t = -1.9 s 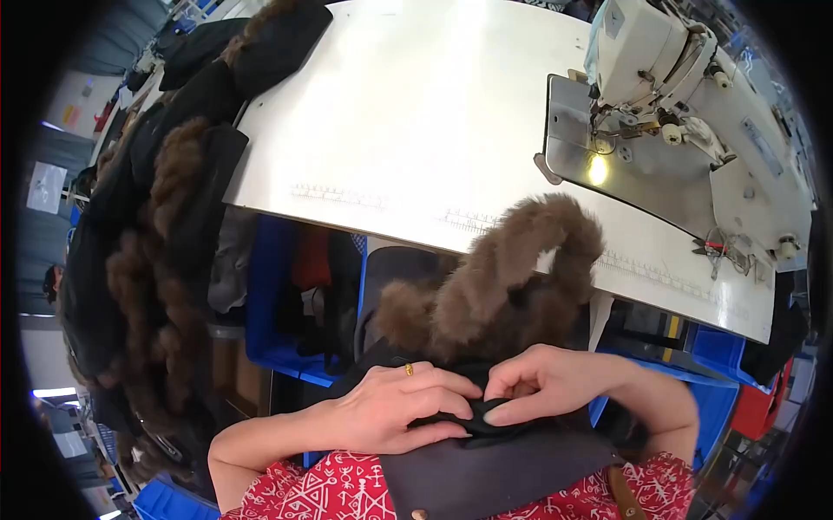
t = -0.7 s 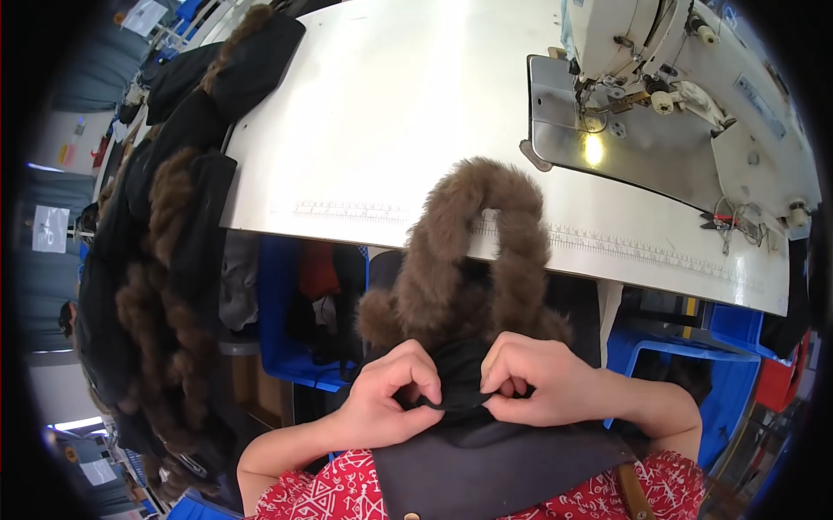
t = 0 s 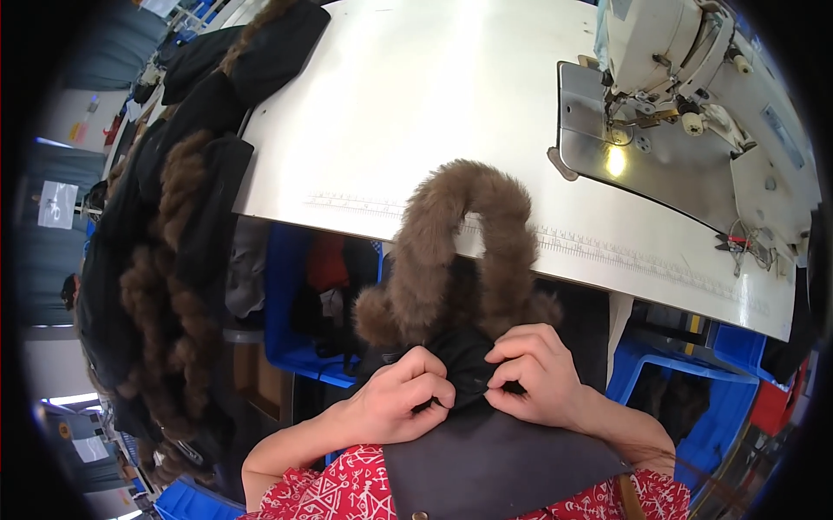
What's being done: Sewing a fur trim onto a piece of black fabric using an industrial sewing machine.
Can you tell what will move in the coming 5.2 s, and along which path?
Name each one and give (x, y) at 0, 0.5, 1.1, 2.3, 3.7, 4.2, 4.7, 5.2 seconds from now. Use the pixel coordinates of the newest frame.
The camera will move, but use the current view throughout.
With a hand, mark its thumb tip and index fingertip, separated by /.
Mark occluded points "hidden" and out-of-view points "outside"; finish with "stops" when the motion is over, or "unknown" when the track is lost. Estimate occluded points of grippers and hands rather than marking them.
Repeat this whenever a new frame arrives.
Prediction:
left hand: (447, 402)/(450, 396) (454, 395)/(459, 375) (447, 375)/(457, 378) (458, 402)/(472, 391) (454, 402)/(447, 390) (459, 405)/(451, 385) (449, 405)/(448, 387) (450, 398)/(445, 384)
right hand: (491, 381)/(502, 378) (490, 386)/(476, 386) (487, 373)/(476, 350) (476, 411)/(487, 382) (491, 376)/(474, 372) (481, 392)/(472, 379) (479, 387)/(466, 377) (474, 391)/(466, 377)

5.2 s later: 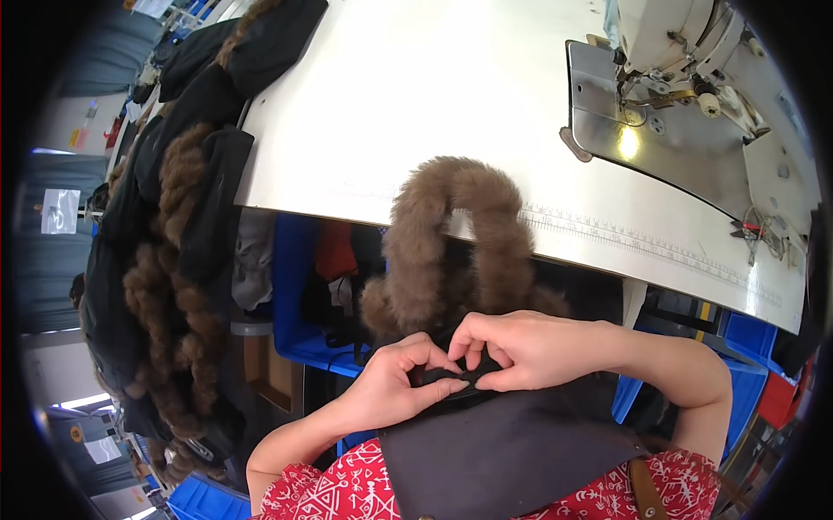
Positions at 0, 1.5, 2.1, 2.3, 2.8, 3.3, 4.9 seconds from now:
black fabric bag with brown fur trim and handles: (456, 302) (454, 305) (458, 304) (458, 305) (460, 301) (196, 131) (456, 68)
left hand: (461, 389)/(457, 376) (458, 387)/(454, 376) (452, 387)/(446, 385) (454, 387)/(448, 383) (456, 375)/(453, 363) (259, 244)/(256, 227) (562, 161)/(572, 142)
right hand: (486, 383)/(477, 368) (483, 384)/(476, 376) (487, 386)/(495, 378) (485, 381)/(495, 373) (481, 373)/(480, 362) (307, 225)/(284, 208) (518, 55)/(516, 36)

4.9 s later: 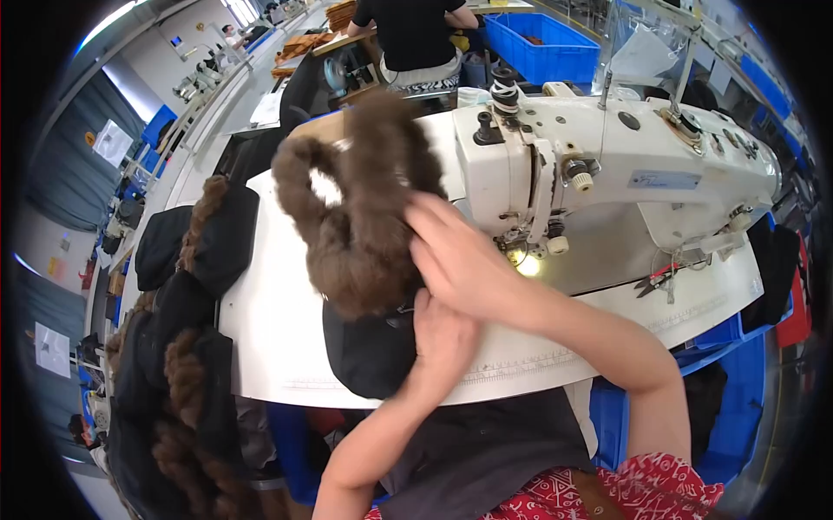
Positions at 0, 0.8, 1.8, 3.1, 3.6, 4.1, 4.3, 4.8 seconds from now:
black fabric bag with brown fur trim and handles: (371, 266) (388, 259) (385, 272) (365, 264) (368, 248) (352, 272) (361, 270) (361, 274)
left hand: (476, 308)/(479, 291) (487, 304)/(491, 280) (493, 303)/(496, 277) (494, 301)/(493, 279) (459, 326)/(471, 293) (465, 312)/(476, 298) (472, 310)/(469, 298) (485, 299)/(476, 282)
right hand: (412, 246)/(409, 225) (509, 278)/(508, 272) (531, 283)/(534, 282) (534, 284)/(520, 265) (528, 293)/(504, 276) (527, 298)/(502, 278) (528, 300)/(503, 279) (534, 296)/(535, 291)

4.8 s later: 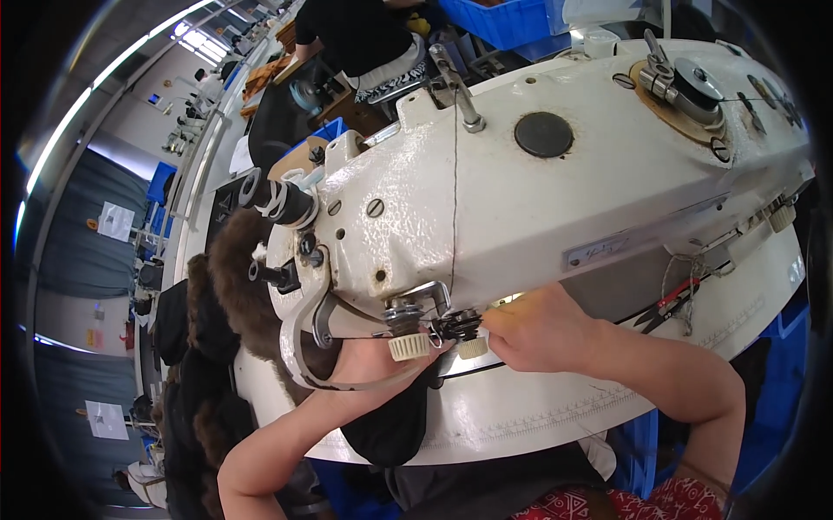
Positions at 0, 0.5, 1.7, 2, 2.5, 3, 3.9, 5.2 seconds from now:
black fabric bag with brown fur trim and handles: (306, 357) (314, 361) (326, 361) (340, 339) (348, 309) (353, 354) (344, 372) (346, 364)
left hand: (442, 354)/(430, 336) (413, 343)/(427, 316) (450, 346)/(450, 330) (462, 351)/(462, 330) (395, 371)/(377, 354) (452, 383)/(455, 345) (462, 371)/(460, 331) (470, 365)/(461, 340)
right hand: (504, 338)/(504, 333) (493, 353)/(465, 328) (490, 357)/(484, 344) (512, 333)/(513, 328) (527, 329)/(508, 319) (524, 344)/(527, 337) (515, 329)/(505, 323) (515, 333)/(510, 328)

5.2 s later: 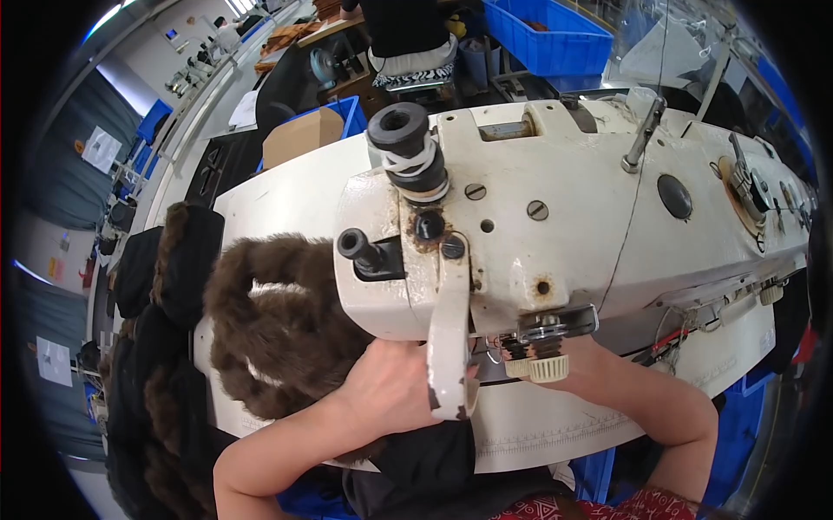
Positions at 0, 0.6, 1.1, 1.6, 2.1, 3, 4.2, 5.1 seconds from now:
black fabric bag with brown fur trim and handles: (332, 357) (321, 369) (323, 366) (326, 362) (321, 364) (347, 328) (374, 316) (370, 306)
left hand: (469, 378)/(463, 351) (464, 373)/(449, 362) (465, 373)/(453, 357) (450, 361)/(450, 339) (454, 372)/(437, 339) (444, 443)/(344, 398) (424, 405)/(368, 354) (385, 353)/(325, 323)
right hand: (512, 352)/(509, 346) (515, 347)/(495, 332) (512, 347)/(493, 328) (505, 338)/(504, 332) (478, 343)/(466, 327) (432, 384)/(425, 350) (452, 391)/(455, 368) (411, 420)/(419, 381)

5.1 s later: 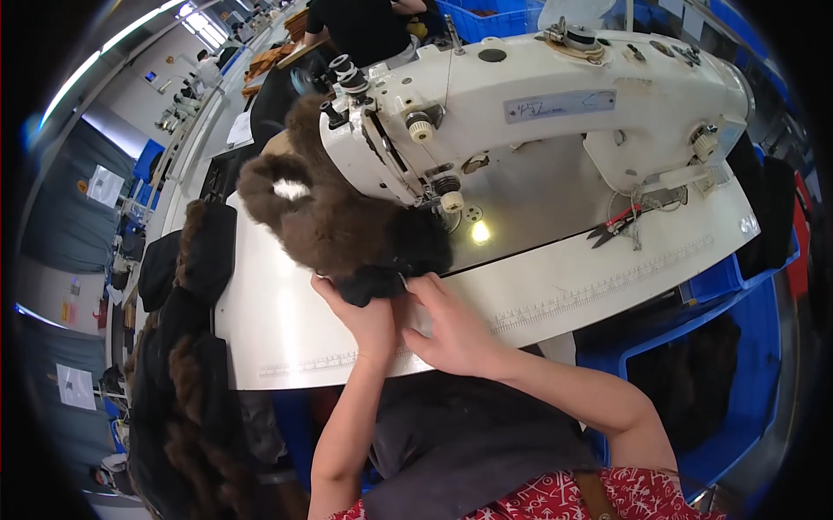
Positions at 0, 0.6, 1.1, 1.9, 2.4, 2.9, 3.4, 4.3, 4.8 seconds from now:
black fabric bag with brown fur trim and handles: (362, 234) (356, 235) (352, 233) (342, 242) (340, 230) (346, 221) (355, 228) (358, 226) (346, 243)
left hand: (379, 277)/(329, 261) (397, 284)/(382, 278) (365, 285)/(360, 257) (400, 271)/(383, 257) (382, 262)/(367, 252) (393, 268)/(375, 262) (398, 267)/(383, 262) (395, 274)/(379, 269) (444, 309)/(450, 279)
right hand: (407, 329)/(408, 289) (414, 334)/(401, 295) (399, 348)/(390, 302) (399, 336)/(394, 282) (433, 263)/(423, 251) (428, 269)/(416, 257) (438, 261)/(440, 254) (464, 266)/(468, 250) (456, 281)/(451, 272)

